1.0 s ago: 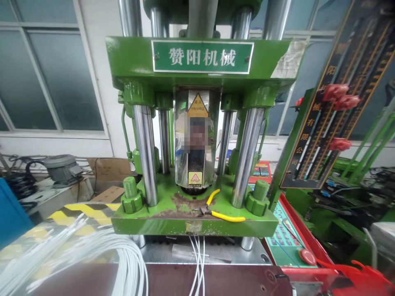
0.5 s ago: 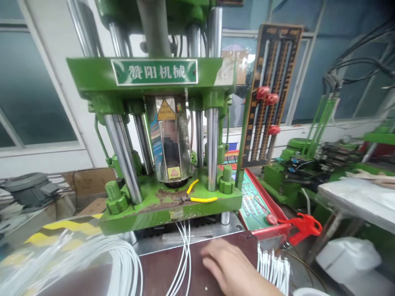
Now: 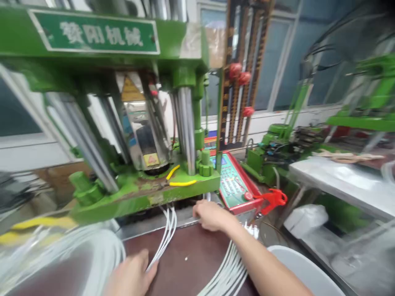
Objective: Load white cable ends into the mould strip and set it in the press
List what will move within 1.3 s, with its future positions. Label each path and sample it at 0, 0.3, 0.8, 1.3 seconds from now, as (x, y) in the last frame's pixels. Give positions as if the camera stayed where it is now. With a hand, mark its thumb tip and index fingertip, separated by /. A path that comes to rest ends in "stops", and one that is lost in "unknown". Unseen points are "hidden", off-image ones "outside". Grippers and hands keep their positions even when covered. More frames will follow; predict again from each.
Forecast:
flat metal mould strip: (183, 221) (196, 237) (171, 247) (180, 242)
bunch of four white cables: (149, 234) (137, 233) (147, 255) (141, 264)
right hand: (201, 223)/(194, 220) (214, 228)/(206, 230) (184, 246)/(183, 243) (190, 280)/(206, 289)

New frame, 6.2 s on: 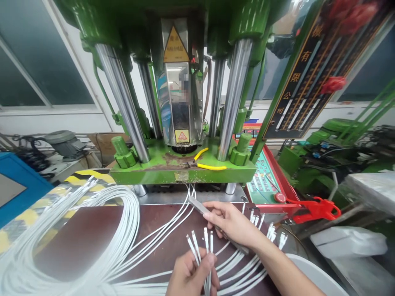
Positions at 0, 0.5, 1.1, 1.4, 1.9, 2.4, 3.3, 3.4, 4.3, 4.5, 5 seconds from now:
flat metal mould strip: (213, 220) (218, 225) (217, 227) (217, 228) (217, 229) (220, 226) (214, 221) (213, 222) (214, 221) (214, 220) (222, 210)
bunch of four white cables: (165, 229) (165, 229) (165, 229) (165, 229) (165, 229) (165, 229) (165, 229) (165, 229) (165, 229) (165, 229) (185, 213)
bunch of four white cables: (204, 257) (206, 257) (210, 255) (204, 258) (205, 257) (210, 253) (210, 253) (210, 254) (214, 251) (215, 251) (222, 242)
left hand: (215, 249)/(215, 266) (217, 246)/(219, 264) (212, 237)/(215, 248) (213, 245)/(214, 263) (213, 246)/(213, 264) (210, 233)/(210, 242) (210, 239)/(212, 249) (212, 238)/(213, 251) (204, 238)/(209, 244) (205, 235)/(210, 243) (184, 216)/(179, 209)
right hand: (205, 213)/(200, 206) (210, 211)/(199, 204) (209, 216)/(197, 208) (209, 216)/(198, 209) (209, 217)/(198, 210) (211, 215)/(200, 207) (211, 217)/(199, 211) (211, 216)/(200, 211) (210, 233)/(199, 215) (211, 232)/(198, 211) (229, 221)/(211, 204)

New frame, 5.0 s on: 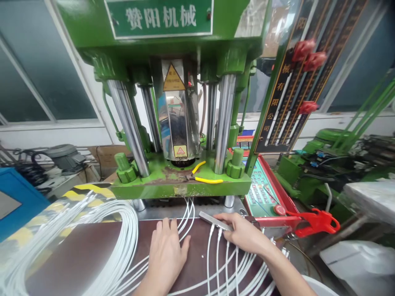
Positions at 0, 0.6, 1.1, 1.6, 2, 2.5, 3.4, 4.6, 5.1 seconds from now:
flat metal mould strip: (221, 224) (186, 238) (187, 231) (188, 229) (194, 227) (199, 226) (197, 234) (189, 249) (189, 249)
bunch of four white cables: (184, 229) (174, 230) (169, 221) (177, 220) (182, 219) (182, 220) (182, 224) (182, 221) (194, 264)
bunch of four white cables: (222, 259) (192, 259) (194, 252) (192, 248) (193, 245) (198, 241) (198, 247) hidden hidden
left hand: (183, 232)/(178, 224) (190, 202)/(194, 209) (177, 201)/(178, 211) (189, 202)/(194, 203) (191, 201)/(194, 206) (190, 200)/(189, 206) (191, 203)/(194, 203) (188, 208)/(195, 208) unknown
right hand: (228, 236)/(210, 218) (196, 241)/(186, 238) (202, 230)/(195, 224) (200, 230)/(194, 226) (199, 232)/(193, 224) (202, 228)/(197, 221) (207, 227)/(202, 222) unknown

